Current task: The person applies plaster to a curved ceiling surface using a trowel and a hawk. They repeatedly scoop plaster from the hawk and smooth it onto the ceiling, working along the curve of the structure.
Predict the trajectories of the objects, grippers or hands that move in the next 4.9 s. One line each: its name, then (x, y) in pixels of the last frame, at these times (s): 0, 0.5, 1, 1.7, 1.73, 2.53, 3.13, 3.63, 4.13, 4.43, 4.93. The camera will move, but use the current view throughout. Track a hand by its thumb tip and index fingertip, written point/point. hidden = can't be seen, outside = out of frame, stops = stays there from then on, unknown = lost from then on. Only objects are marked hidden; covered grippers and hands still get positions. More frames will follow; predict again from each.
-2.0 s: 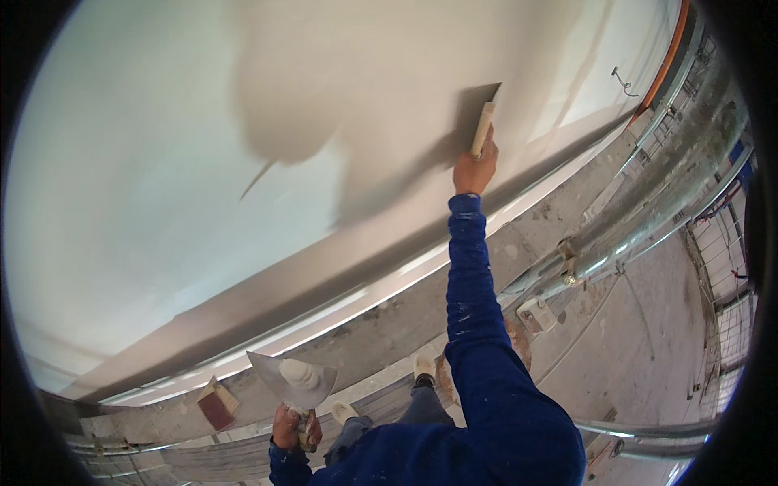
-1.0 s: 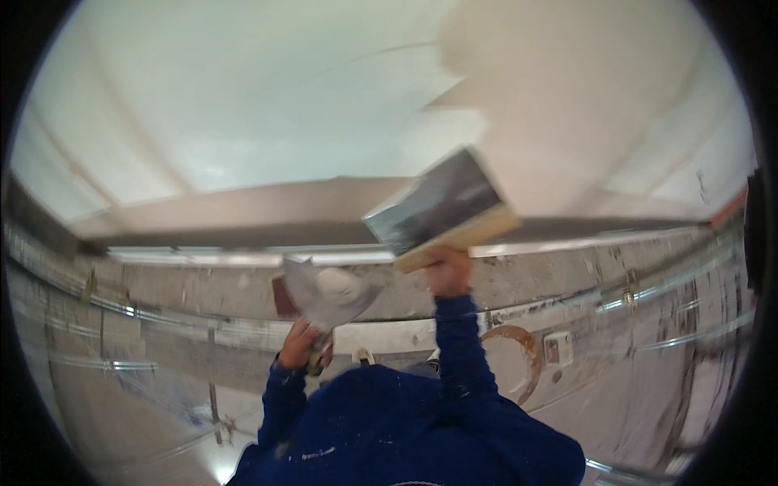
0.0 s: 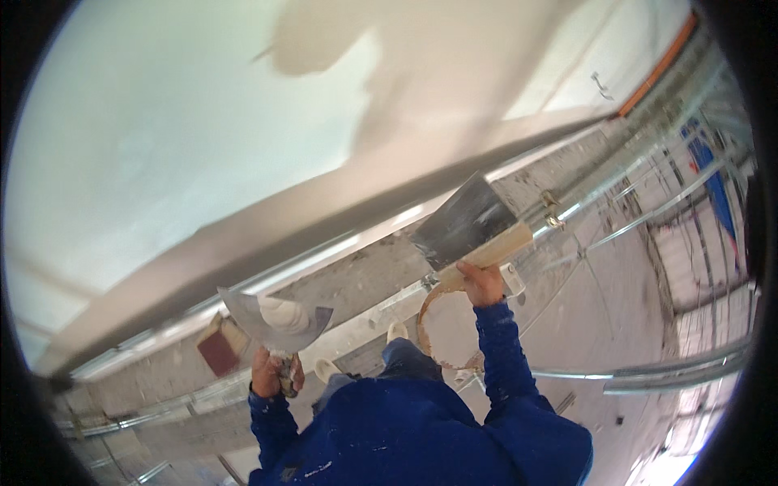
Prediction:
wide skimming blade with wooden handle: (472, 228) (554, 140) (555, 117) (516, 127) (509, 129) (282, 191) (358, 290) (460, 208) (549, 136) (548, 127) (533, 132)
metal putty knife: (277, 324) (354, 281) (401, 247) (346, 292) (337, 298) (205, 357) (267, 330) (339, 278) (365, 272) (373, 266) (373, 256)
left hand: (271, 357)/(287, 343) (356, 306)/(369, 303) (412, 271)/(418, 270) (347, 315)/(358, 317) (335, 322)/(347, 323) (202, 385)/(219, 378) (259, 363)/(273, 375) (337, 303)/(349, 304) (377, 295)/(377, 293) (385, 283)/(389, 290) (378, 272)/(379, 275)
right hand: (462, 268)/(466, 252) (539, 149)/(546, 149) (546, 130)/(554, 124) (500, 145)/(517, 131) (495, 147)/(511, 132) (281, 223)/(297, 191) (348, 325)/(346, 288) (462, 235)/(468, 219) (537, 147)/(543, 145) (541, 141)/(546, 139) (519, 145)/(528, 138)

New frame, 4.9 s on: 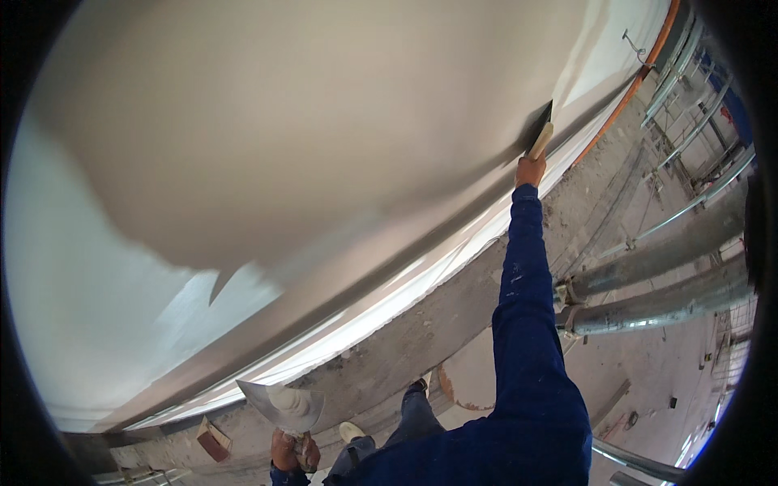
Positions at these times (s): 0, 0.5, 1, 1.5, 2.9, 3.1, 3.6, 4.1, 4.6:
wide skimming blade with wooden handle: (542, 132) (417, 219) (246, 327) (240, 419) (207, 464) (200, 474) (188, 462) outside outside
metal putty knife: (287, 409) (225, 437) (188, 456) (207, 458) (171, 468) (175, 465) (193, 479) (179, 473) (230, 452)
left hand: (282, 437)/(299, 423) (223, 460)/(236, 452) (189, 475)/(202, 467) (207, 478)/(221, 477) (185, 484)/(188, 479) (193, 485)/(198, 481) outside (195, 479)/(170, 477) (214, 448)/(212, 449)
right hand: (525, 158)/(537, 143) (399, 253)/(421, 230) (248, 345)/(252, 331) (254, 446)/(246, 427) (218, 477)/(205, 461) outside/(200, 469) outside/(197, 461) outside/(223, 479) outside/(266, 482)

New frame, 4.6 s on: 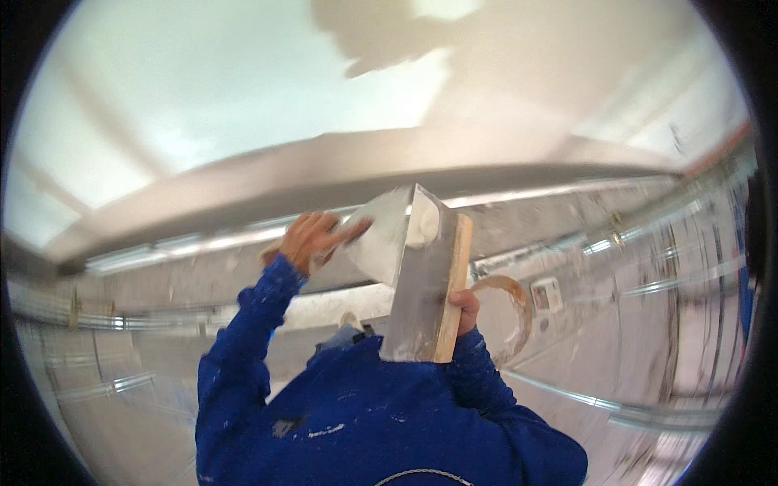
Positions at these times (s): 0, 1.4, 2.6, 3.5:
wide skimming blade with wooden handle: (427, 279) (638, 127) (545, 64) (519, 197)
metal putty knife: (379, 237) (479, 213) (335, 219) (446, 187)
left hand: (335, 241)/(363, 224) (485, 227)/(473, 217) (337, 239)/(333, 234) (438, 216)/(440, 226)
right hand: (452, 294)/(426, 273) (630, 133)/(635, 129) (523, 85)/(552, 68) (503, 204)/(500, 180)

